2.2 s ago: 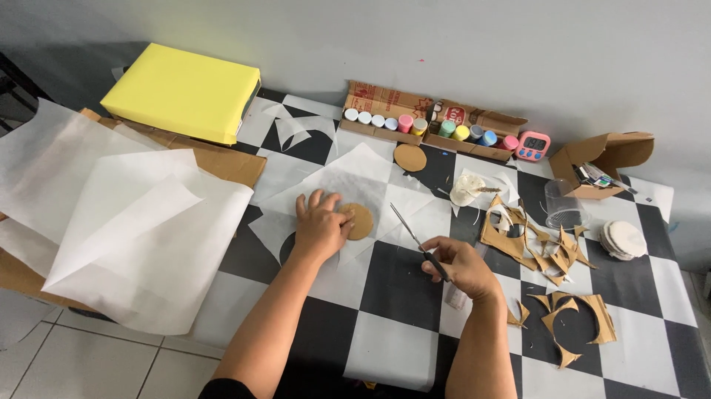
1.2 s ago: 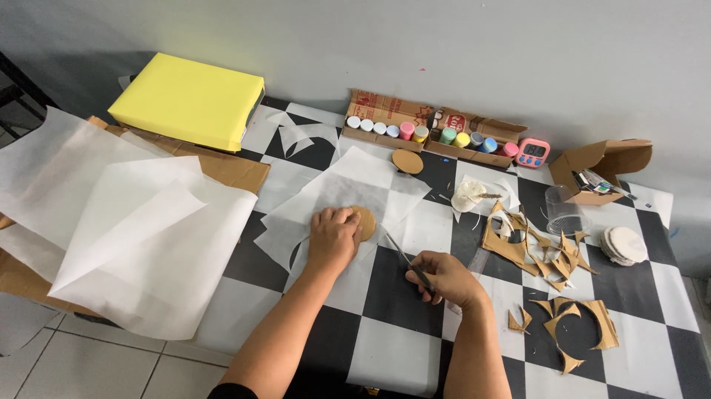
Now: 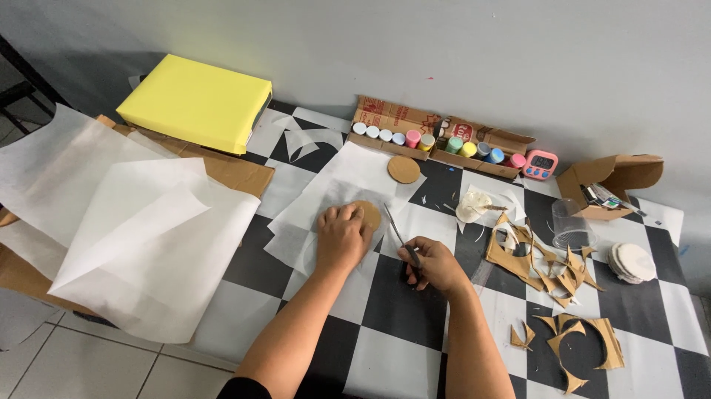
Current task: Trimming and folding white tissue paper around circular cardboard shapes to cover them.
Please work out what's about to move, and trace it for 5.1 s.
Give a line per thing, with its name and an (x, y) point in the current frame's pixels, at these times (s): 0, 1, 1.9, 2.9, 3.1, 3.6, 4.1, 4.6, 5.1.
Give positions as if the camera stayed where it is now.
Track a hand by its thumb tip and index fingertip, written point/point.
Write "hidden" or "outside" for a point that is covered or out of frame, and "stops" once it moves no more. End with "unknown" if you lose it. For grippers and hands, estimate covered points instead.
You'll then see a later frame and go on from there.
brown cardboard circle: (403, 170) (403, 170) (403, 170) (411, 178) (412, 178) (416, 182) (418, 188) (421, 191) (425, 197)
left hand: (366, 225)/(361, 211) (381, 231)/(359, 211) (380, 232)/(359, 211) (380, 239)/(359, 216) (380, 239)/(361, 217) stops

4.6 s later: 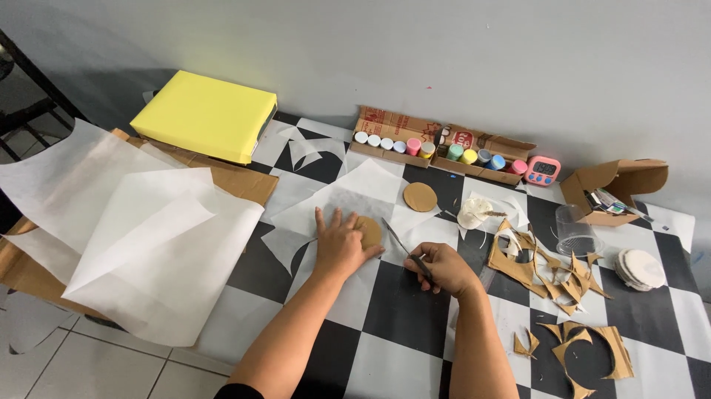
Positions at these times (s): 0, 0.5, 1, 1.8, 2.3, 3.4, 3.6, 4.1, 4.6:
brown cardboard circle: (420, 197) (424, 203) (424, 205) (425, 205) (428, 210) (431, 216) stops
white tissue paper sheet: (357, 214) (360, 215) (361, 215) (362, 215) (366, 214) (369, 214) stops

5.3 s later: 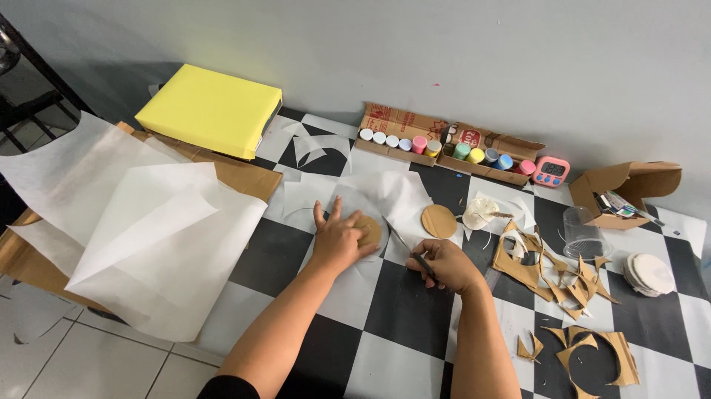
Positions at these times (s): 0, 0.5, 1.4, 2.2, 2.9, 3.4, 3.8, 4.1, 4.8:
brown cardboard circle: (439, 221) (439, 222) (443, 228) (445, 230) stops
white tissue paper sheet: (380, 208) (381, 208) (389, 210) (393, 210) stops

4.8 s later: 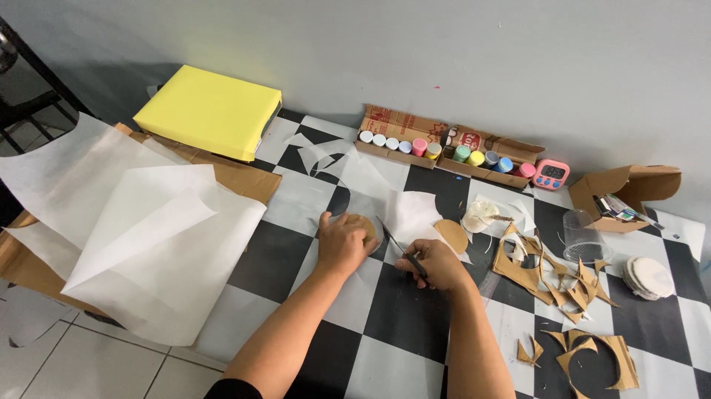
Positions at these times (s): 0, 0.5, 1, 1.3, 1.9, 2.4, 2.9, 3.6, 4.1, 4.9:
black-handled scissors: (403, 253) (404, 253) (402, 252) (401, 252) (401, 252) (401, 249) (402, 249) (457, 223) (408, 225) (413, 235)
white tissue paper sheet: (399, 214) (401, 214) (401, 215) (400, 215) (400, 216) (401, 215) (404, 216) (407, 221) (408, 216) (405, 237)
right hand: (396, 266)/(404, 263) (394, 267)/(405, 264) (391, 264)/(402, 263) (391, 262)/(402, 262) (391, 263)/(402, 262) (392, 261)/(402, 259) (391, 264)/(403, 260) (446, 249)/(448, 232) (419, 245)/(417, 220) (410, 249)/(408, 238)

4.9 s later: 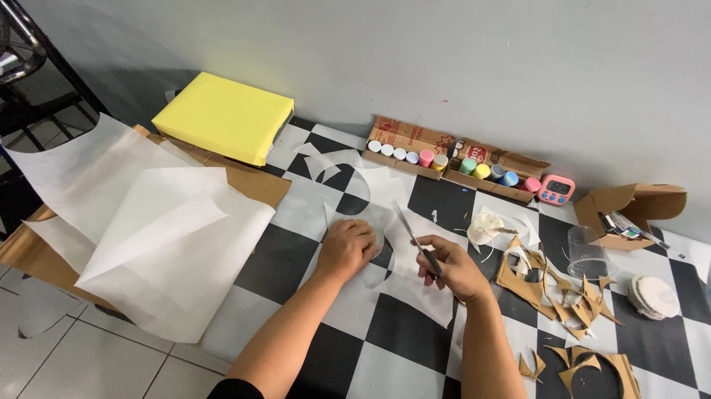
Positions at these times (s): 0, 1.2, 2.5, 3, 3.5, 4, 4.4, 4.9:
black-handled scissors: (418, 244) (404, 256) (403, 254) (404, 253) (404, 252) stops
right hand: (414, 258)/(413, 247) (402, 270)/(403, 269) (399, 267)/(403, 265) (400, 269)/(403, 264) (398, 267)/(403, 263) stops

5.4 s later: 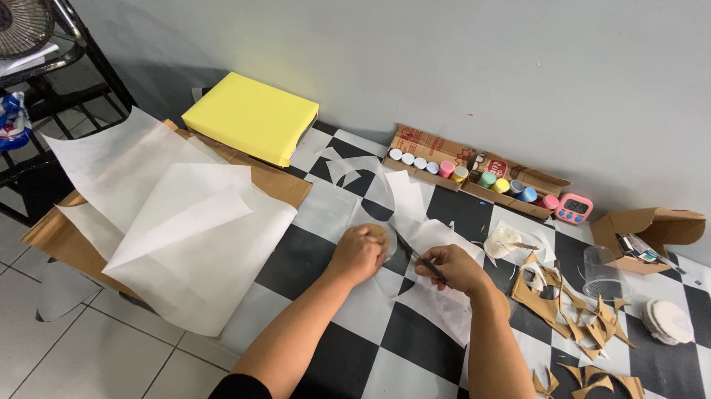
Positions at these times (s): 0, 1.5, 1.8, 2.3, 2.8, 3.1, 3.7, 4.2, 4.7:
black-handled scissors: (418, 256) (418, 253) (418, 253) (422, 256) (416, 254) (419, 247) (437, 231) (418, 262) (412, 259)
white tissue paper sheet: (430, 239) (433, 238) (434, 238) (436, 238) (435, 235) (437, 233) (443, 238) (448, 241) (448, 241)
right hand: (412, 273)/(417, 265) (411, 273)/(418, 266) (411, 273)/(418, 266) (412, 272)/(420, 269) (405, 267)/(413, 264) (409, 260)/(419, 260) (433, 252)/(447, 237) (405, 274)/(417, 278) (401, 269)/(410, 274)

